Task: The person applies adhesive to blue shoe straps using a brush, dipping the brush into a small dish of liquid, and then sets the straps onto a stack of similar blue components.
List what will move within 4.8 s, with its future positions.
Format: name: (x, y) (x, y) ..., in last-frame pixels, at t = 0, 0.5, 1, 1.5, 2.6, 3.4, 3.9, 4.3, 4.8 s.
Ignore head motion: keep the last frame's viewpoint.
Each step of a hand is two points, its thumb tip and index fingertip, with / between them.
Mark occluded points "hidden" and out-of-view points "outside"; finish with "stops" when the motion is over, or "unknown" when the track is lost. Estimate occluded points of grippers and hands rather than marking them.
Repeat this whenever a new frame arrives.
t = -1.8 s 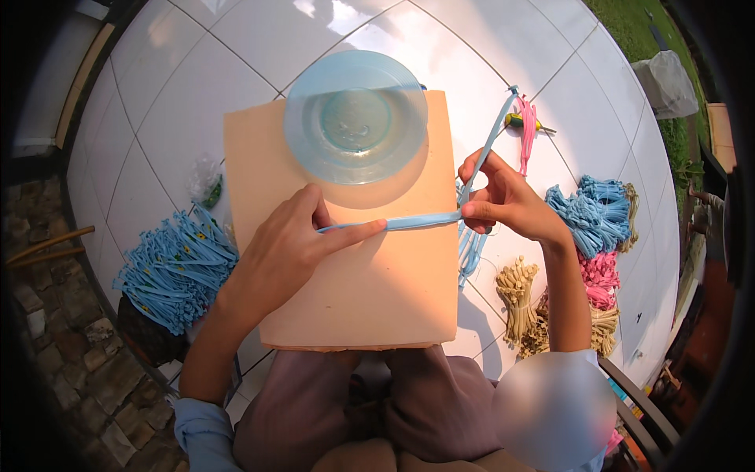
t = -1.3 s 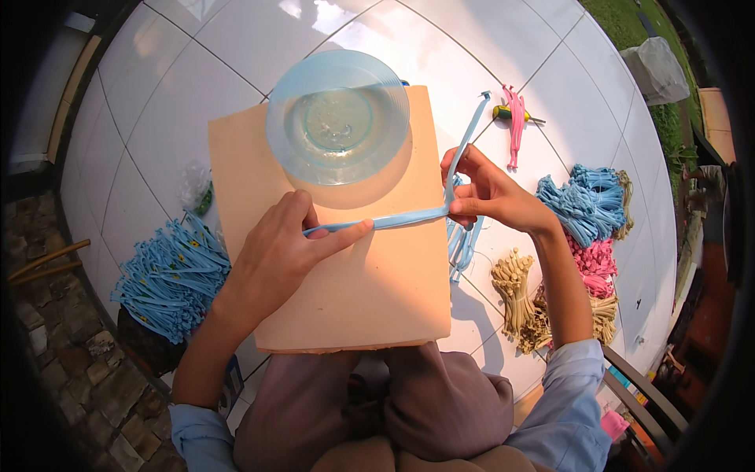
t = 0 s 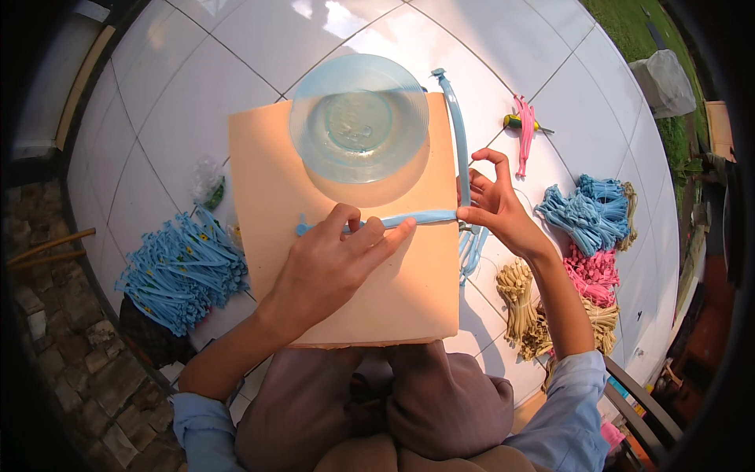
pair of blue sandal straps: (454, 214) (437, 216) (441, 216) (457, 214) (556, 374) hidden outside hidden (506, 225)
left hand: (367, 251)/(404, 223) (368, 248)/(410, 225) (370, 248)/(411, 226) (369, 246)/(409, 221) (342, 312)/(359, 356) outside outside unknown
right hand: (458, 214)/(469, 157) (426, 190)/(410, 153) (389, 174)/(390, 126) (448, 242)/(448, 220) (576, 366)/(693, 246) unknown

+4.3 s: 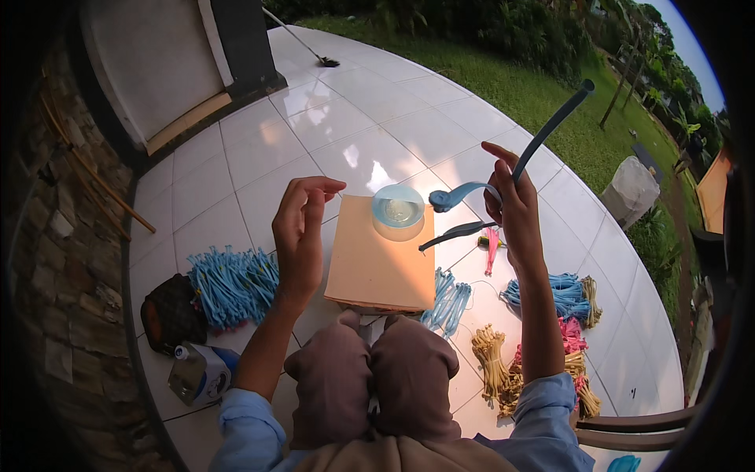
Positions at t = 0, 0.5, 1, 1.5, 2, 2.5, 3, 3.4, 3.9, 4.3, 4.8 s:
pair of blue sandal straps: (493, 192) (450, 239) (434, 246) (429, 248) (430, 249) (428, 250) (426, 248) (426, 247) (429, 250) (457, 237) (247, 226)
left hand: (327, 195)/(340, 188) (417, 242)/(429, 235) (392, 259)/(408, 247) (388, 258)/(403, 249) (389, 257)/(402, 249) (389, 257)/(404, 249) (393, 258)/(410, 249) (394, 257)/(410, 248) (395, 256)/(407, 247) (406, 239)/(412, 228) (267, 281)/(243, 224)
right hand: (499, 162)/(486, 147) (446, 250)/(444, 227) (443, 261)/(439, 230) (438, 262)/(442, 232) (433, 271)/(449, 241) (432, 273)/(445, 245) (441, 267)/(422, 249) (441, 266)/(421, 246) (439, 264)/(446, 239) (477, 257)/(483, 214) (238, 197)/(229, 153)

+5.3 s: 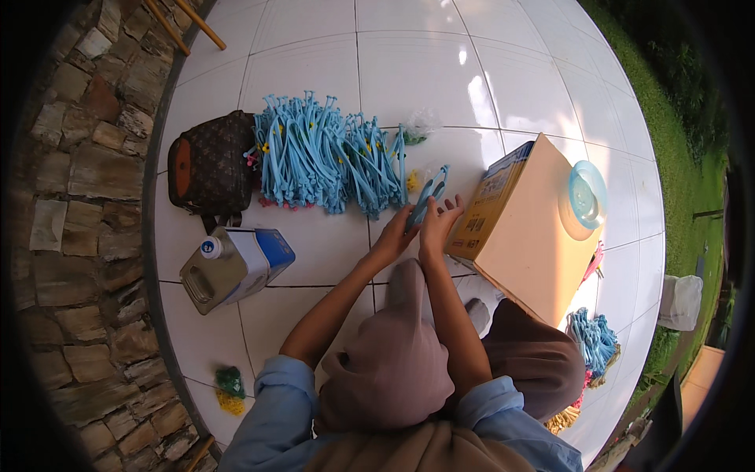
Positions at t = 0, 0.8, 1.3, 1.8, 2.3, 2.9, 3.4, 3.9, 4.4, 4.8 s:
left hand: (420, 224)/(417, 206) (374, 198)/(347, 178) (362, 177)/(355, 151) (401, 186)/(401, 156) (391, 172)/(381, 143) (575, 146)/(577, 135) (563, 308)/(570, 298) (516, 299)/(533, 289) (524, 295)/(536, 283) (527, 297)/(540, 281)
right hand: (429, 197)/(457, 192) (387, 178)/(409, 161) (367, 178)/(390, 156) (419, 206)/(445, 196) (409, 201)/(443, 182) (679, 181)/(681, 162) (562, 311)/(571, 308) (521, 306)/(540, 303) (528, 300)/(549, 298) (530, 302)/(549, 298)

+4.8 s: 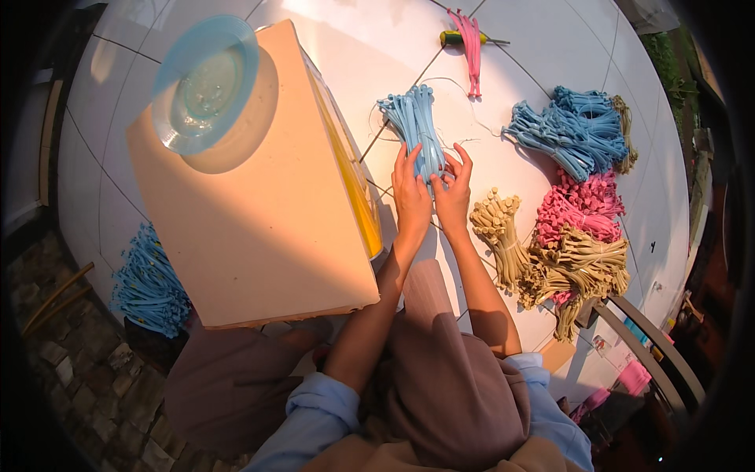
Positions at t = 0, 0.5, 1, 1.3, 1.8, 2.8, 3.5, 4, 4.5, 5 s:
pair of blue sandal straps: hidden (431, 122) (455, 125) (501, 113) (580, 98) (533, 96) hidden hidden hidden hidden
left hand: (416, 178)/(413, 145) (440, 148)/(435, 131) (478, 113)/(467, 108) (506, 84)/(493, 86) (478, 111)/(453, 78) (465, 105)/(418, 76) outside/(103, 433) (106, 449)/(81, 394) (116, 426)/(97, 372) (92, 438)/(90, 436)
right hand: (431, 175)/(454, 145) (444, 152)/(466, 131) (537, 99)/(558, 88) (461, 147)/(520, 52) (627, 72)/(622, 51) (529, 112)/(539, 88) unknown

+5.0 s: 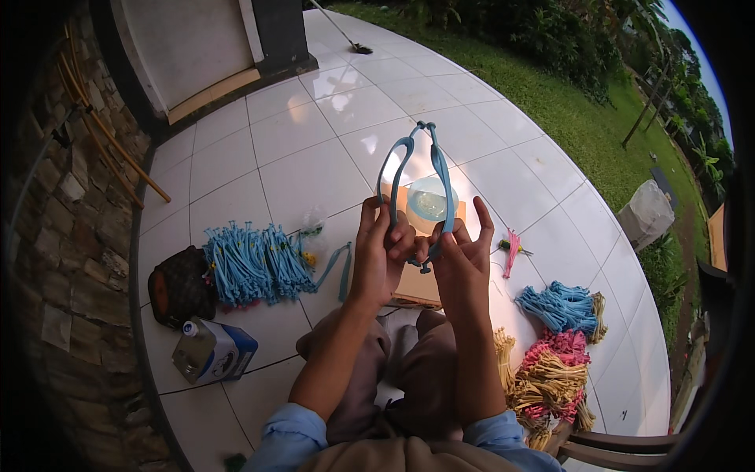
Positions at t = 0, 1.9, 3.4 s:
pair of blue sandal straps: (420, 195) (424, 223) (469, 243)
left hand: (383, 204)/(393, 203) (417, 235)/(420, 213) (426, 235)/(422, 234)
right hand: (443, 234)/(471, 199) (422, 234)/(421, 216) (473, 259)/(458, 229)

